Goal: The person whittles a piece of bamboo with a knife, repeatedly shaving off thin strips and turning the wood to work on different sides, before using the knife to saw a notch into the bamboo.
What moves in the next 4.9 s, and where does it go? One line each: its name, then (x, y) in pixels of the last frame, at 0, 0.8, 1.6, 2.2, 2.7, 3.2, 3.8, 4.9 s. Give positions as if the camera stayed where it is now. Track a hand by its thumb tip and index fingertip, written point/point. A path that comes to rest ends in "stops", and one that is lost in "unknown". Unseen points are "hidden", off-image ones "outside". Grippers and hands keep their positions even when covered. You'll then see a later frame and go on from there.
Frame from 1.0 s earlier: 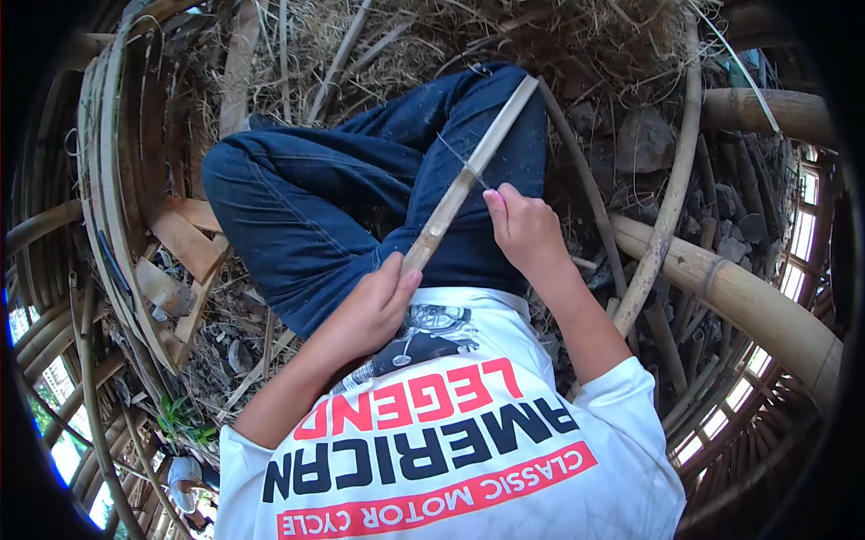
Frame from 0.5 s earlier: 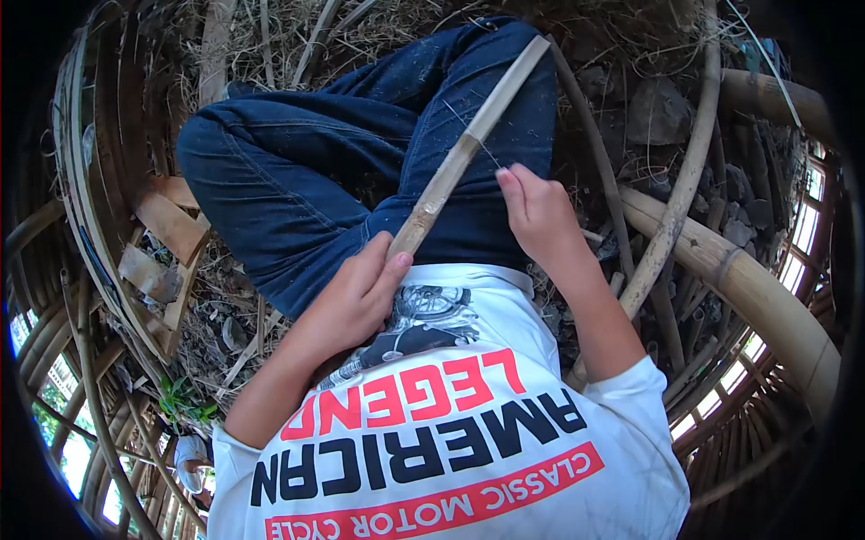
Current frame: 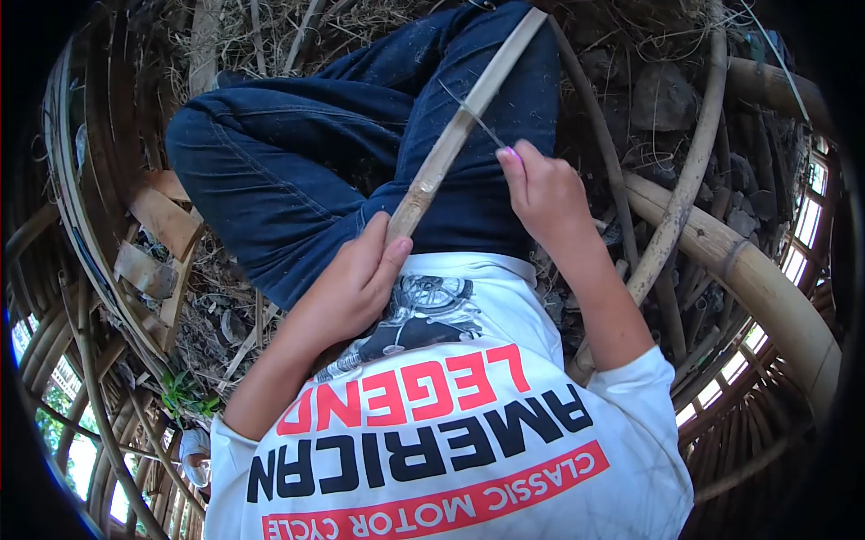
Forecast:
pale bamboo stick: (461, 127) (457, 127) (462, 131) (453, 128) (453, 127) (442, 121) (457, 134) (472, 140)
knife with pink handle: (496, 140) (477, 120) (486, 122) (481, 110) (486, 115) (478, 99) (495, 121) (509, 114)
left hand: (407, 235)/(393, 247) (407, 234)/(396, 250) (406, 234)/(407, 239) (410, 228)/(411, 234) (403, 230)/(409, 234) (397, 218)/(406, 222) (406, 237)/(409, 242) (415, 246)/(417, 254)
right hand: (501, 148)/(518, 168) (494, 141)/(517, 156) (492, 135)/(518, 145) (490, 125)/(512, 137) (488, 124)/(510, 136) (484, 112)/(510, 125) (499, 133)/(521, 148) (513, 124)/(536, 134)

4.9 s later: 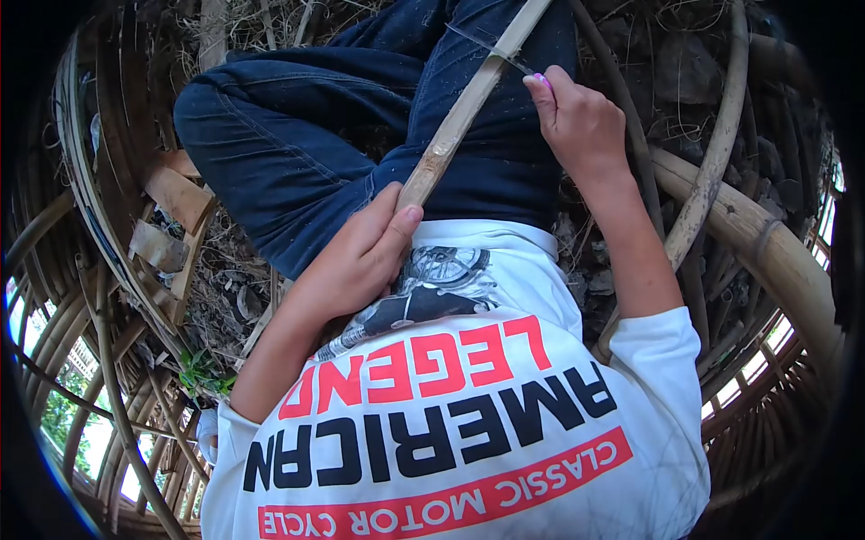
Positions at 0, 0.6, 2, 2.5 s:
pale bamboo stick: (477, 89) (478, 90) (472, 72) (494, 52)
knife with pink handle: (520, 69) hidden (606, 4) outside
left hand: (417, 201)/(422, 213) (413, 202)/(422, 219) (420, 208)/(400, 215) (412, 236)/(394, 230)

